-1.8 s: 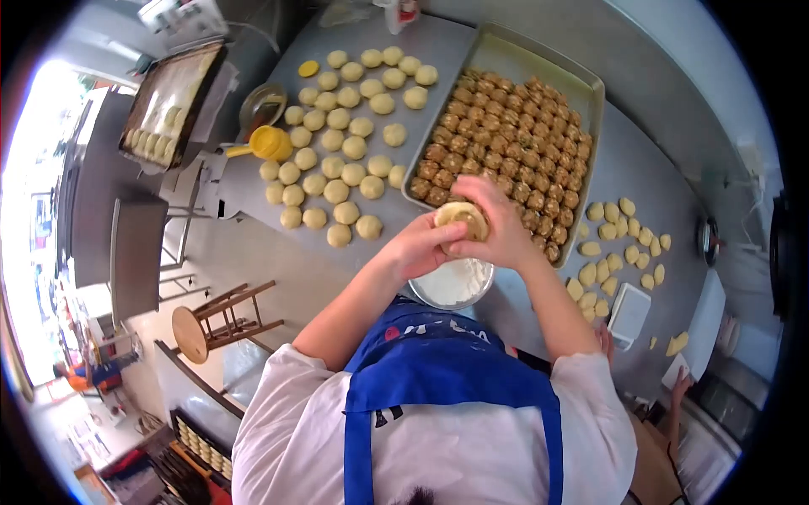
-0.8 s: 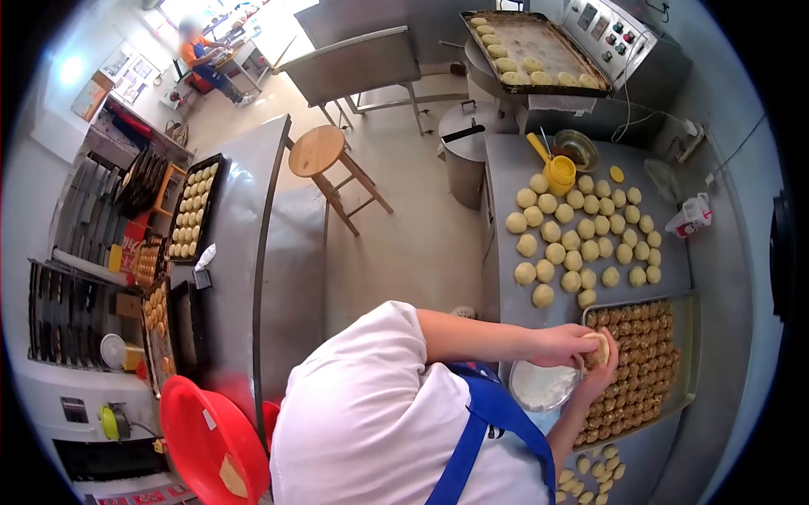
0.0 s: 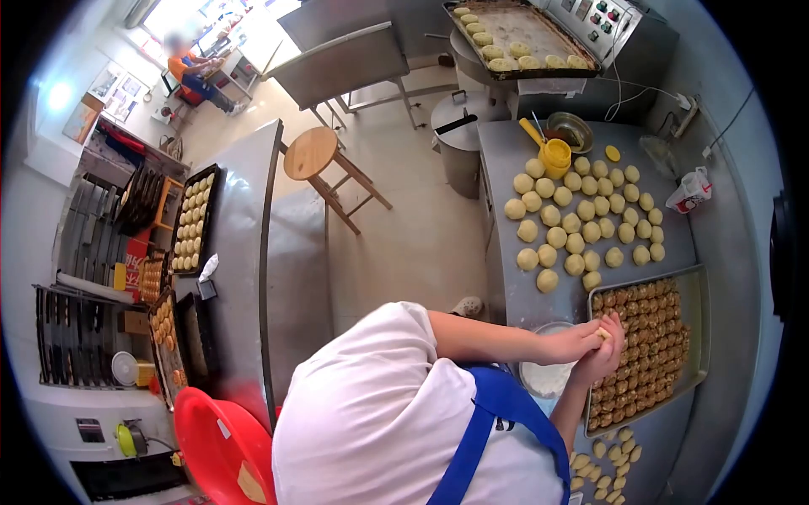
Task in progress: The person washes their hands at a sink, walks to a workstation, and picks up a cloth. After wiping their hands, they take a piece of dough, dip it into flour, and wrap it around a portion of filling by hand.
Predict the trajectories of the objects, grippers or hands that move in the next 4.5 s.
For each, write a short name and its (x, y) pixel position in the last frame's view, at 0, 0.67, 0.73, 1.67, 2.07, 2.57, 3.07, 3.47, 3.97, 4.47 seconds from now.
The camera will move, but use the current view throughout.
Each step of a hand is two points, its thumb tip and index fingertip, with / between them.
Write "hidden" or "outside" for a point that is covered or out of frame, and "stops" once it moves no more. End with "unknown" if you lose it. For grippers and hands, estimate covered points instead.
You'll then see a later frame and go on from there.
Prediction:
filled dough bun: (602, 336) (606, 334) (604, 339) (588, 336) (642, 259) (630, 253) stops
pale dough piece: hidden hidden hidden (558, 444) (558, 444) (558, 444) (557, 448) (560, 366) hidden hidden
left hand: (604, 340)/(610, 335) (606, 336)/(615, 320) (600, 346)/(613, 334) (622, 318)/(626, 334) (654, 264)/(651, 268) (611, 323)/(602, 342) (582, 321)/(578, 344) (560, 307)/(564, 326) (610, 327)/(604, 363) (611, 321)/(613, 359)
right hand: (608, 337)/(609, 317) (622, 341)/(618, 318) (616, 342)/(608, 330) (609, 334)/(629, 318) (585, 356)/(606, 356) (552, 366)/(574, 362) (549, 444)/(564, 444) (553, 370)/(567, 367) (591, 362)/(618, 347) (612, 350)/(612, 349)

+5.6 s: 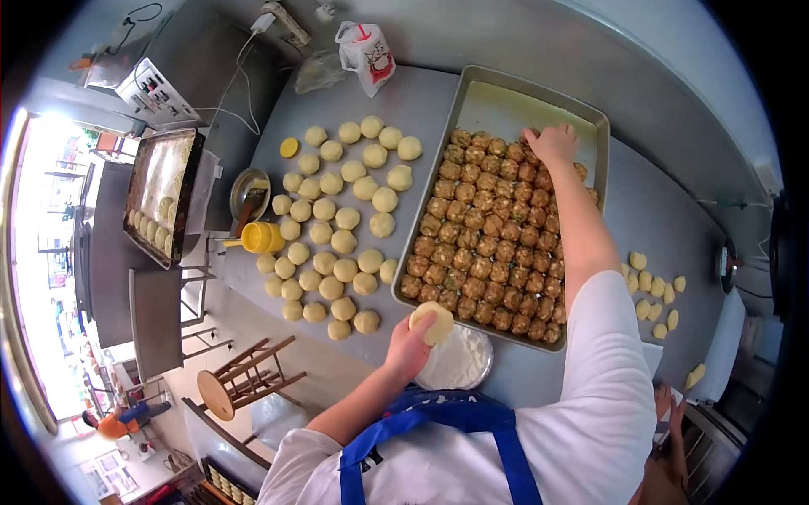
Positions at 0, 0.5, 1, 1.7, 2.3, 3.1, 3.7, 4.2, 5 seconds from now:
pale dough piece: (432, 322) (436, 316) (449, 377) (453, 389) (475, 363) (460, 401) (429, 426) (416, 424) (402, 431)
brown filling ball: (532, 135) (501, 205) (446, 373) (454, 386) (476, 359) (463, 393) (431, 415) (419, 415) (405, 422)
left hand: (430, 313)/(437, 308) (434, 306)/(442, 297) (434, 377)/(455, 366) (441, 378)/(466, 371) (435, 393)/(453, 364) (427, 392)/(459, 376) (424, 436)/(440, 402) (407, 427)/(420, 395) (398, 432)/(408, 399)
right hand: (528, 131)/(543, 133) (503, 212)/(516, 199) (431, 387)/(445, 360) (464, 382)/(450, 367) (494, 356)/(478, 350) (477, 404)/(463, 388) (441, 437)/(436, 423) (433, 432)/(416, 417) (413, 452)/(400, 438)

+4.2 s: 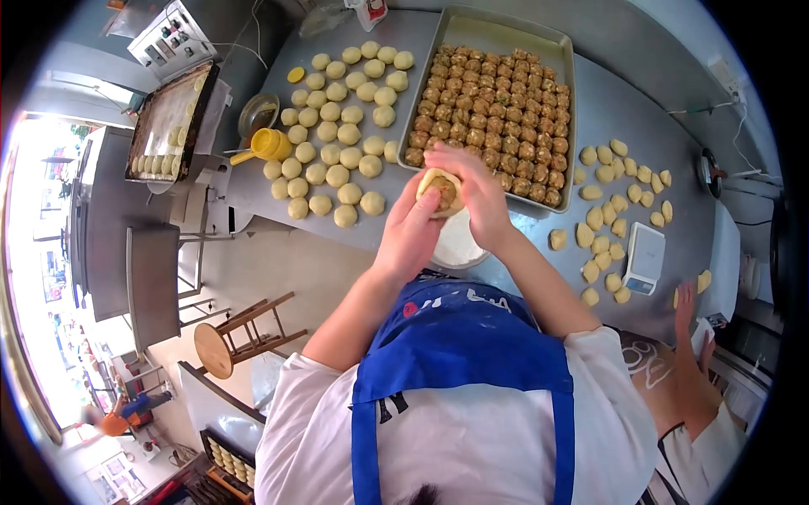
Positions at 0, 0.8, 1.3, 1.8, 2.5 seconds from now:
pale dough piece: (440, 193) (426, 189) (434, 197) (399, 208) (278, 197)
left hand: (432, 189)/(439, 164) (423, 192)/(428, 158) (428, 192)/(438, 161) (401, 202)/(413, 176) (253, 194)/(276, 194)
right hand: (460, 179)/(440, 165) (444, 182)/(428, 167) (445, 185)/(421, 179) (406, 200)/(391, 195) (270, 195)/(272, 180)

